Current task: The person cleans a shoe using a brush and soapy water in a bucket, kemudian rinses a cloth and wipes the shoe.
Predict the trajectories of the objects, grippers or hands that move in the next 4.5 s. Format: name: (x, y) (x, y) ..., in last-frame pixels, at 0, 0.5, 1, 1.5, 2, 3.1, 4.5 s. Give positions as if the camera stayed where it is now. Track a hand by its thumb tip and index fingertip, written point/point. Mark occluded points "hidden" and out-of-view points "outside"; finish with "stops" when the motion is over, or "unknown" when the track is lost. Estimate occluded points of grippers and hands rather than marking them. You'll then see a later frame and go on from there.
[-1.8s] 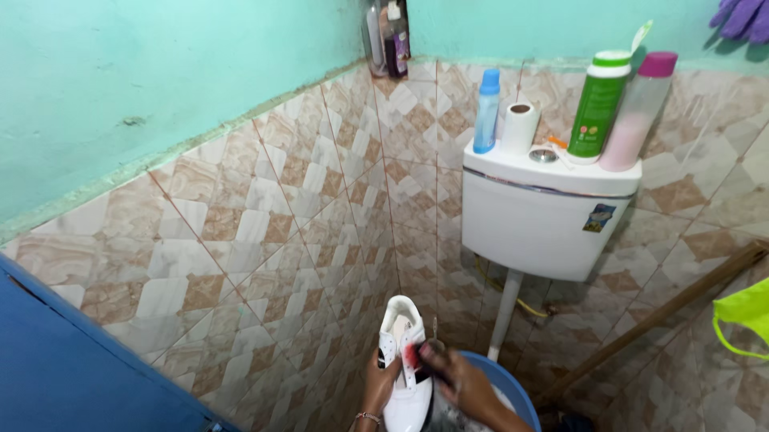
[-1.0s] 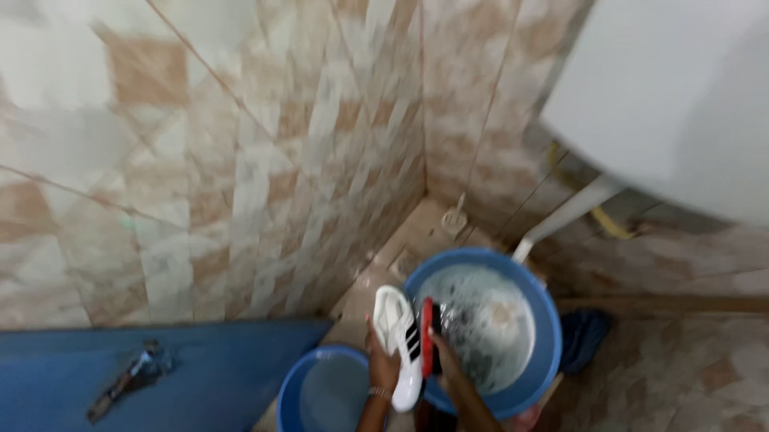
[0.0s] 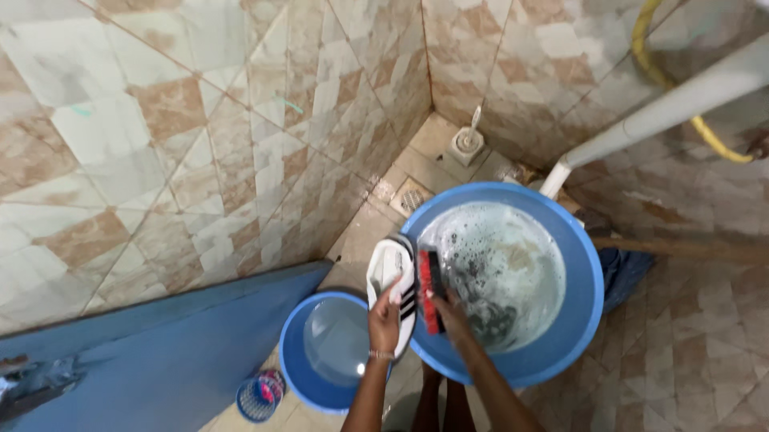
white sneaker with black stripes: (394, 292) (388, 296) (388, 289) (386, 284) (382, 296) (372, 285) (362, 301)
red and black scrub brush: (431, 290) (464, 313) (399, 325) (398, 322) (417, 277) (467, 298) (426, 311)
left hand: (400, 300)/(398, 283) (383, 293)/(387, 276) (366, 288)/(392, 272) (373, 288)/(396, 276) (380, 292)/(395, 279) (381, 277)/(386, 289) (407, 299)/(408, 298)
right hand: (431, 294)/(434, 288) (458, 318)/(458, 314) (392, 355)/(407, 322) (392, 339)/(403, 308) (402, 295)/(424, 269) (459, 308)/(477, 309) (428, 318)/(443, 291)

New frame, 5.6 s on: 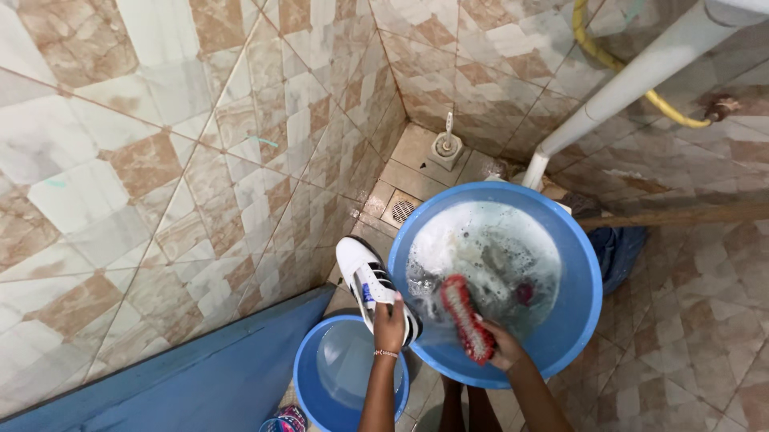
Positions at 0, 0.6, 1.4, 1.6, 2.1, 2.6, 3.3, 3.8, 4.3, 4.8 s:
white sneaker with black stripes: (374, 288) (377, 285) (397, 320) (395, 322) (377, 326) (390, 308) (379, 305) (376, 301) (374, 298) (376, 294)
red and black scrub brush: (466, 318) (409, 335) (467, 281) (448, 309) (433, 338) (462, 318) (421, 306) (463, 267) (455, 304) (476, 252)
left hand: (400, 300)/(394, 301) (388, 293)/(398, 295) (395, 348)/(399, 337) (392, 344)/(395, 325) (384, 320)/(348, 327) (407, 318)/(394, 315) (385, 301)/(350, 300) (377, 296)/(352, 293) (379, 293)/(338, 293) (391, 292)/(346, 291)
right hand: (476, 319)/(462, 321) (409, 346)/(420, 314) (470, 272)/(469, 272) (451, 305)/(451, 299) (432, 338)/(438, 325) (455, 323)/(468, 311) (424, 306)/(430, 293) (476, 276)/(479, 267) (453, 323)/(477, 298) (471, 261)/(477, 252)

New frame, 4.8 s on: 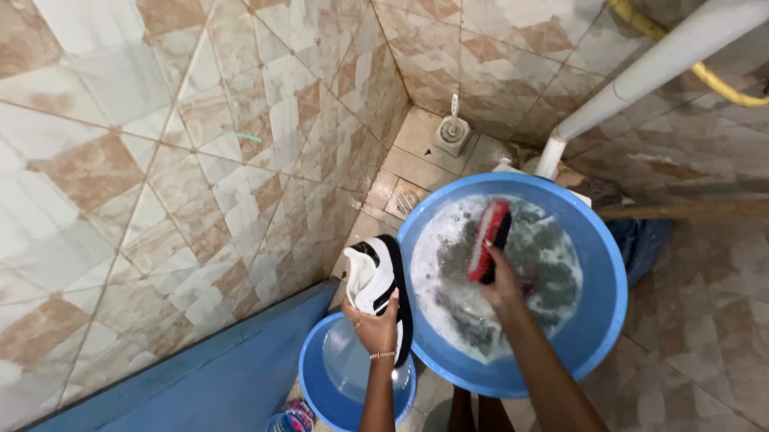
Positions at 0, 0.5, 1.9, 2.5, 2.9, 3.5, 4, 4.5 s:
white sneaker with black stripes: (380, 294) (383, 294) (382, 290) (357, 312) (369, 302) (401, 308) (422, 315) (403, 294)
red and black scrub brush: (490, 241) (486, 231) (429, 266) (504, 341) (487, 331) (554, 352) outside outside
left hand: (396, 291)/(347, 292) (395, 292)/(358, 286) (391, 288)/(359, 280) (338, 323)/(355, 303) (376, 310)/(394, 302) (410, 311)/(427, 289) (421, 332)/(474, 303) (418, 335)/(439, 302)
right hand: (485, 252)/(491, 240) (488, 236)/(478, 234) (422, 274)/(441, 248) (484, 330)/(485, 323) (477, 342)/(478, 340) (549, 356)/(567, 317) outside outside

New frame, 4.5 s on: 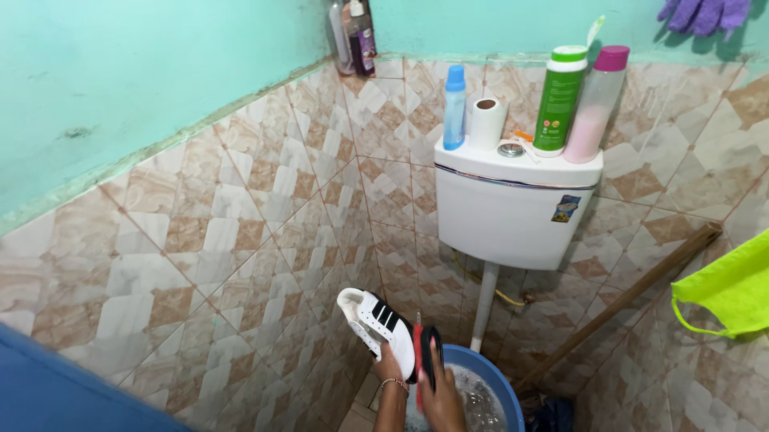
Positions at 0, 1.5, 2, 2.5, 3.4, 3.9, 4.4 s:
white sneaker with black stripes: (381, 330) (385, 319) (391, 325) (422, 316) (398, 327) (386, 312) (397, 324)
red and black scrub brush: (428, 360) (415, 357) (451, 321) (463, 312) (464, 336) (414, 358) (420, 384)
left hand: (384, 339)/(392, 340) (383, 322)/(404, 322) (386, 327)/(413, 336) (405, 328)/(407, 315) (389, 324)/(403, 321) (391, 319)/(383, 305) (389, 321)/(408, 321)
right hand: (423, 366)/(437, 338) (409, 357)/(423, 326) (456, 304)/(447, 308) (463, 318)/(448, 315) (454, 342)/(454, 335) (411, 382)/(419, 353) (418, 395)/(418, 381)

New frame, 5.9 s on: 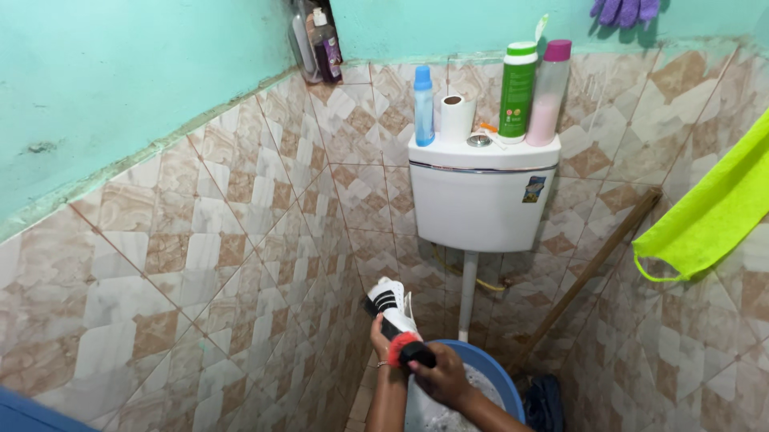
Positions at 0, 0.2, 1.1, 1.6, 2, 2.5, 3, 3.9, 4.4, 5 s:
white sneaker with black stripes: (392, 312) (373, 298) (392, 299) (378, 296) (396, 296) (382, 294) (378, 298) (352, 310) (400, 337) (394, 364)
red and black scrub brush: (411, 353) (432, 366) (402, 340) (409, 339) (408, 337) (426, 360) (419, 358) (436, 385) (432, 376) (423, 387)
left hand: (377, 310)/(397, 310) (367, 306)/(378, 300) (380, 295)/(373, 295) (375, 291)/(363, 292) (392, 295)/(378, 293) (378, 294)/(361, 291) (378, 300)/(358, 299) (331, 300)/(334, 301) (390, 317)/(378, 313) (410, 376)/(375, 367)
right hand: (418, 369)/(411, 356) (444, 395)/(430, 366) (409, 374)/(406, 344) (413, 373)/(415, 342) (413, 373)/(414, 345) (418, 377)/(420, 349) (410, 374)/(415, 345) (435, 401)/(430, 361) (429, 351)/(421, 352) (421, 376)/(414, 386)

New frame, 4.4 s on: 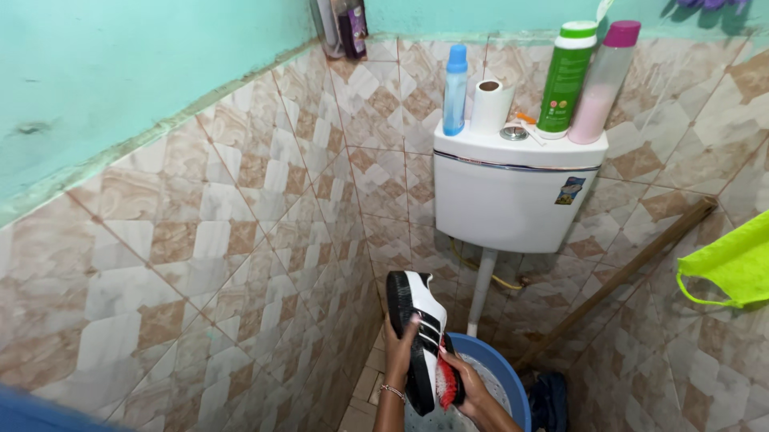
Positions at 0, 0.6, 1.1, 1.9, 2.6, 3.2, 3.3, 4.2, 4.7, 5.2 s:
white sneaker with black stripes: (417, 336) (408, 356) (396, 365) (413, 360) (417, 351) (434, 342) (433, 331) (447, 342) (446, 330) (434, 348)
red and black scrub brush: (449, 378) (436, 379) (451, 396) (472, 368) (442, 348) (457, 309) (447, 344) (455, 299) (482, 299) (451, 312)
left hand: (407, 316)/(394, 308) (424, 370)/(387, 357) (412, 387)/(377, 366) (428, 394)/(392, 363) (430, 389)/(387, 349) (444, 376)/(399, 329) (445, 375)/(400, 329) (456, 367)/(426, 330) (454, 375)/(404, 324) (418, 334)/(408, 317)
right hand: (447, 352)/(438, 351) (434, 368)/(427, 377) (456, 400)/(455, 395) (466, 371)/(463, 354) (461, 369)/(434, 349) (473, 338)/(445, 322) (475, 348)/(446, 334) (466, 335)/(446, 316) (478, 290)/(472, 292) (452, 311)/(448, 308)

